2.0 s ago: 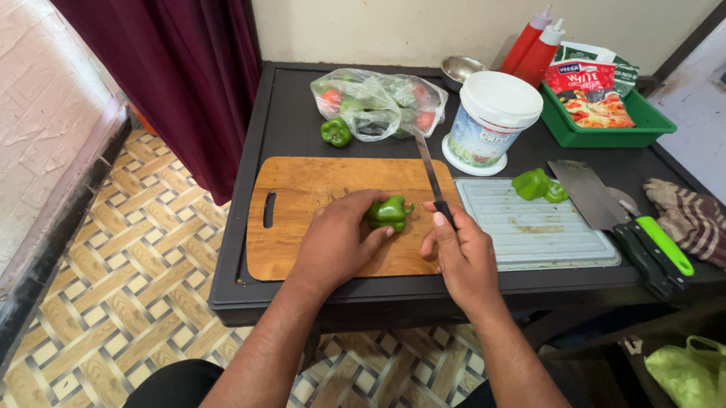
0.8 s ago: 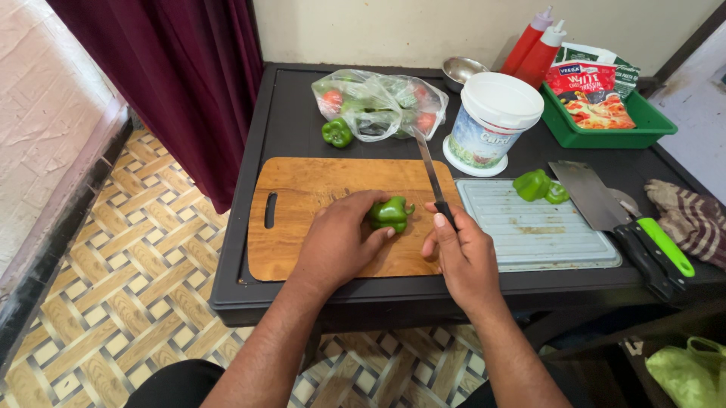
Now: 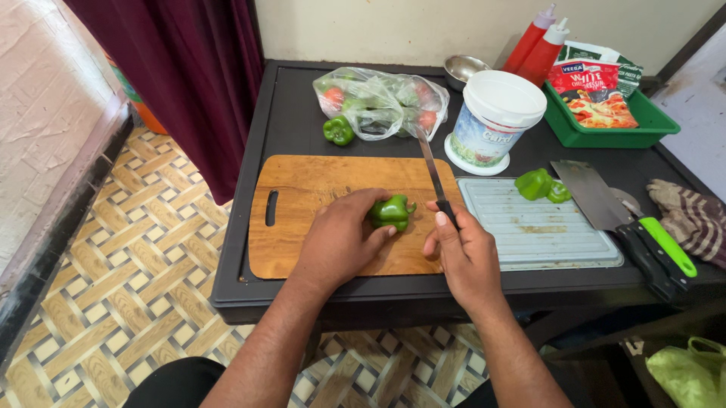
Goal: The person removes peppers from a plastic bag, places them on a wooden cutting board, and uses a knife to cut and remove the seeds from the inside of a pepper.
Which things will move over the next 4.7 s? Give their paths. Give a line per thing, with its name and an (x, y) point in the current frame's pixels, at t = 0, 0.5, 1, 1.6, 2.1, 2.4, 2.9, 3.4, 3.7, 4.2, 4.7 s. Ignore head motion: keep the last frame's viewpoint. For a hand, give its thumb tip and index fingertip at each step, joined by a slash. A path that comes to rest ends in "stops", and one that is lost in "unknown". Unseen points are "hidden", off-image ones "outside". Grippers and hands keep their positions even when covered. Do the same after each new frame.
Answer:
small black-handled knife: (438, 186) (438, 186) (437, 239) (427, 243) (414, 228) (420, 238) (420, 242) (428, 271) (458, 266) (451, 179) (430, 188)
green bell pepper: (390, 212) (389, 212) (387, 214) (371, 216) (370, 220) (369, 218) (371, 219) (365, 217) (359, 209) (368, 203) (370, 199)
left hand: (392, 231)/(385, 195) (393, 231)/(384, 195) (395, 231)/(392, 195) (397, 230)/(395, 199) (397, 232)/(392, 201) (395, 230)/(391, 198) (395, 230)/(393, 198) (392, 225)/(386, 195) (382, 218)/(377, 191) stops
right hand: (440, 217)/(427, 207) (441, 217)/(428, 206) (439, 265)/(449, 231) (427, 268)/(435, 238) (420, 251)/(424, 229) (426, 265)/(432, 242) (424, 265)/(430, 247) (435, 309)/(443, 279) (457, 306)/(468, 264) (427, 216)/(442, 202) (413, 231)/(428, 221)

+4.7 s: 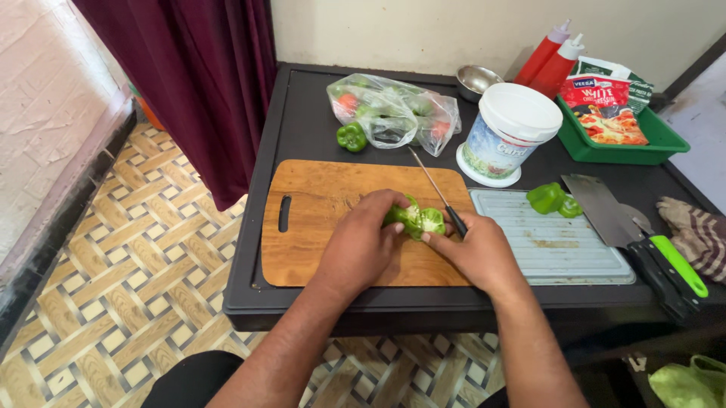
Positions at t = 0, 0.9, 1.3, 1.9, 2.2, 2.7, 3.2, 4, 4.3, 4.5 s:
small black-handled knife: (442, 197) hidden hidden (438, 200) (442, 207) (427, 211) (413, 217) (425, 215) stops
green bell pepper: (400, 212) (404, 216) (408, 226) (391, 214) stops
green pepper top slice: (428, 222) hidden hidden (407, 213) (403, 214) (396, 223) (392, 222) (398, 233) stops
left hand: (400, 228)/(402, 206) (401, 235)/(405, 199) (403, 235)/(402, 202) (386, 204)/(399, 204) (386, 211)/(395, 204) (410, 228)/(412, 219) (406, 220)/(410, 224) (401, 218)/(412, 221) stops

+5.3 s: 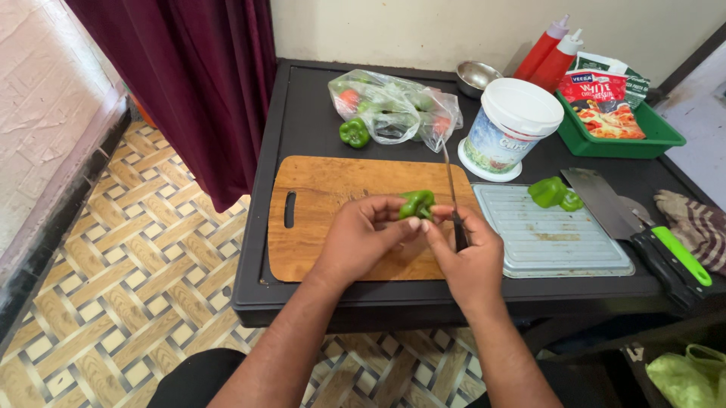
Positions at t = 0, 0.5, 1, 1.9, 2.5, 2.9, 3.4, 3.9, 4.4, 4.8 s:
small black-handled knife: (454, 199) (423, 211) (427, 209) (427, 212) (425, 216) (427, 213) (464, 207) (458, 207) (620, 229) outside
green pepper top slice: (420, 205) (408, 223) (411, 224) (411, 228) (408, 229) (409, 227) (407, 213) (408, 211) (409, 210) (424, 213)
pepper stem: hidden hidden hidden hidden hidden hidden (428, 219) (425, 220) (571, 220) outside
left hand: (414, 223)/(417, 207) (405, 210)/(409, 217) (413, 216)/(421, 215) (411, 213)/(418, 221) (410, 214)/(417, 230) (409, 210)/(418, 225) (400, 201)/(413, 209) (400, 201)/(414, 208) (406, 226)/(409, 220) (412, 229)/(411, 220)
right hand: (425, 224)/(432, 212) (417, 231)/(418, 215) (418, 229)/(427, 220) (419, 229)/(426, 222) (417, 232)/(424, 223) (417, 230)/(424, 221) (431, 227)/(437, 221) (426, 229)/(430, 219) (569, 230)/(584, 221) outside

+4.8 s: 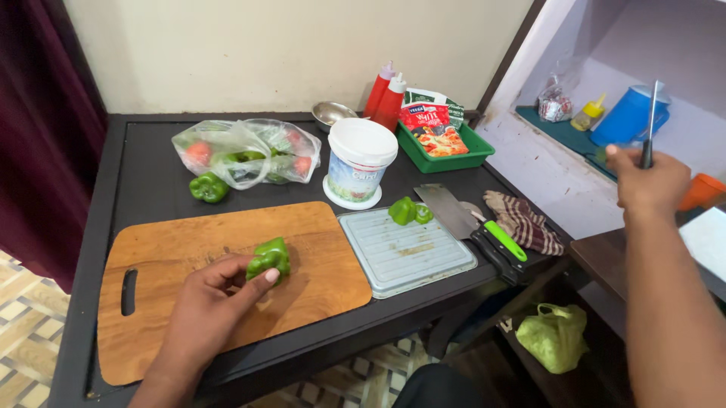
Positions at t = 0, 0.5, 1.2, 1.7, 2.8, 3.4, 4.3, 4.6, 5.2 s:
small black-handled knife: (649, 136) (384, 249) (458, 201) (369, 210) (298, 229) (299, 236) (295, 249) (315, 282) (309, 289)
green bell pepper: (272, 252) (272, 252) (272, 252) (264, 261) (240, 247) (233, 264) (246, 271) stops
green pepper top slice: (265, 267) (285, 290) (430, 230) (413, 236) stops
left hand: (271, 281)/(272, 270) (281, 298)/(283, 280) (256, 264)/(251, 249) (277, 283)/(246, 237) (250, 262)/(224, 233) (260, 274)/(223, 235) (261, 282)/(237, 247) (261, 284)/(243, 248) (254, 284)/(240, 246)
right hand: (618, 151)/(626, 159) (358, 272)/(361, 256) (441, 226)/(462, 218) (354, 229)/(359, 233) (305, 256)/(300, 256) (304, 257)/(299, 259) (311, 267)/(306, 248) (332, 301)/(328, 275) (326, 307)/(322, 284)

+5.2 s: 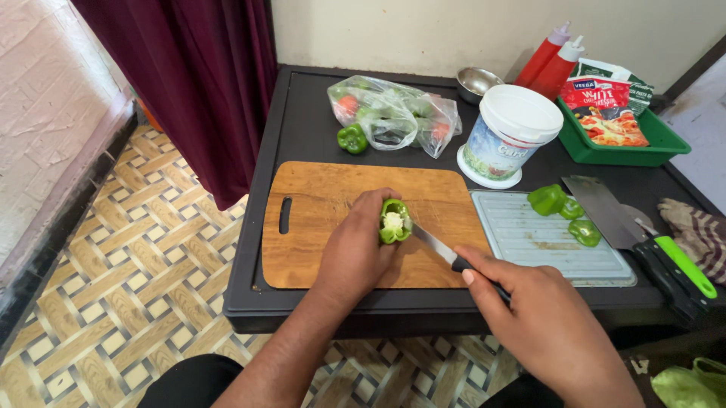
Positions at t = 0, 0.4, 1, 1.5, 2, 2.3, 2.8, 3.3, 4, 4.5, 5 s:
small black-handled knife: (450, 256) (454, 262) (449, 261) (442, 262) (454, 266) (462, 276) (446, 275) (439, 259) (435, 261) (460, 226) (443, 231)
green bell pepper: (394, 222) (399, 222) (397, 220) (402, 224) (402, 227) (410, 245) (403, 238) (396, 221) (391, 218) (395, 221) (409, 233)
left hand: (397, 236)/(393, 196) (395, 240)/(392, 194) (395, 235)/(389, 194) (404, 245)/(394, 198) (407, 246)/(392, 201) (414, 254)/(410, 206) (409, 250)/(409, 216) (402, 241)/(394, 195) (389, 237)/(381, 197) (401, 235)/(393, 195) (410, 251)/(420, 198)
right hand: (468, 280)/(463, 256) (471, 277)/(458, 258) (467, 274)/(451, 261) (459, 274)/(443, 262) (472, 280)/(462, 267) (483, 293)/(466, 274) (468, 289)/(450, 273) (464, 271)/(443, 261) (462, 269)/(440, 266) (473, 244)/(475, 230) (413, 254)/(420, 225)

